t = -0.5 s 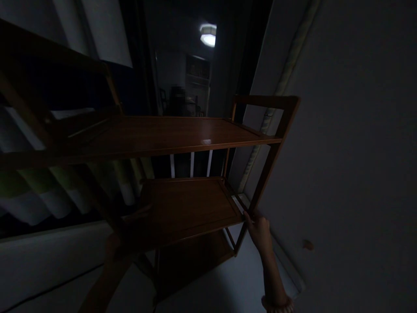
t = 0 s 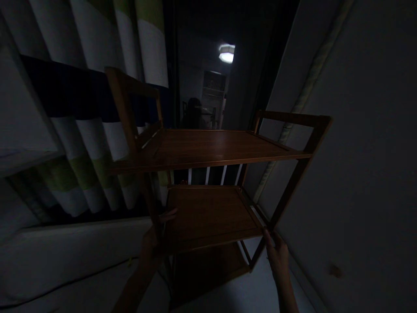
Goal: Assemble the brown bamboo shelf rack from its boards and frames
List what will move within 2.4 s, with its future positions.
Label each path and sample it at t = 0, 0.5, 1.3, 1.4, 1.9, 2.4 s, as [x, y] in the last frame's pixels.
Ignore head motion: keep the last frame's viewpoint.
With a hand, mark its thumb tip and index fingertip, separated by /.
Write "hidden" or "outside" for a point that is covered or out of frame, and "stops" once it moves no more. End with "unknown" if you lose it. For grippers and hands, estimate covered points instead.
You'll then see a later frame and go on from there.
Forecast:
brown bamboo shelf rack: [210, 187] [210, 187] [222, 190] stops
left hand: [169, 226]/[175, 220] [169, 229]/[173, 222] [183, 232]/[182, 212] [181, 230]/[179, 210] [170, 232]/[170, 211] [168, 235]/[166, 216]
right hand: [265, 230]/[265, 228] [224, 244]/[213, 251] [216, 230]/[220, 243] [217, 230]/[222, 243] [220, 229]/[224, 243] [220, 231]/[219, 239]

